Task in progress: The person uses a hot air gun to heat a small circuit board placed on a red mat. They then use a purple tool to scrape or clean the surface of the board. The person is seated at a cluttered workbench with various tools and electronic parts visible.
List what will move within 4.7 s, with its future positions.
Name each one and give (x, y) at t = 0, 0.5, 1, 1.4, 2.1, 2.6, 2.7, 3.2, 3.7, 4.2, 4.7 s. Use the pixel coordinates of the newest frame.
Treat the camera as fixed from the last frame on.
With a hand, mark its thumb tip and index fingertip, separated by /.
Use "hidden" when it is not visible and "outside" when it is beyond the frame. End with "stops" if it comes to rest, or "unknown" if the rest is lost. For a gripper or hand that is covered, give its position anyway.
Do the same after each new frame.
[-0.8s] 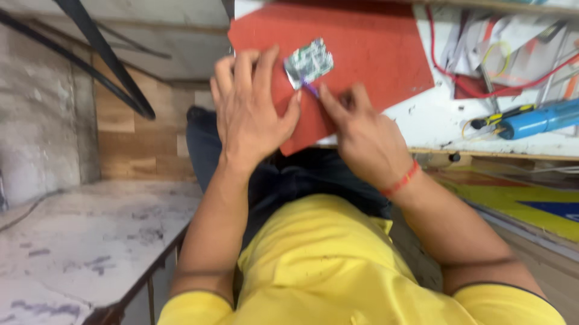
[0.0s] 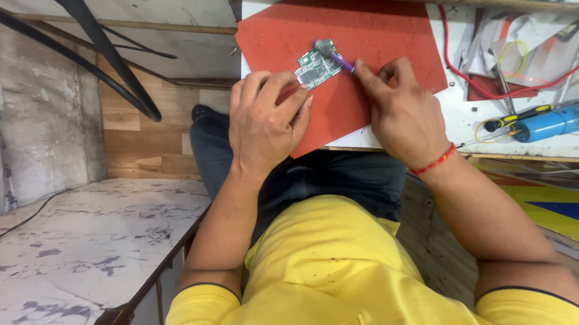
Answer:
purple toothbrush: (342, 61) (323, 78) (324, 93) (335, 65) (342, 72) (327, 95) (338, 74) (345, 55) (343, 71) (341, 90) (327, 63)
left hand: (309, 101)/(305, 91) (307, 100)/(305, 93) (308, 99)/(305, 94) (307, 102)/(305, 99) (307, 104)/(297, 58) (311, 96)/(296, 60) (311, 97)/(297, 60) (309, 98)/(294, 62) (310, 99)/(298, 68) (314, 93)/(306, 55) (313, 100)/(291, 54)
right hand: (373, 108)/(349, 75) (363, 111)/(337, 80) (374, 113)/(347, 83) (371, 108)/(345, 80) (376, 121)/(352, 90) (363, 112)/(339, 82) (365, 100)/(340, 68) (378, 108)/(355, 73) (382, 113)/(360, 80) (380, 110)/(356, 72) (375, 99)/(342, 72)

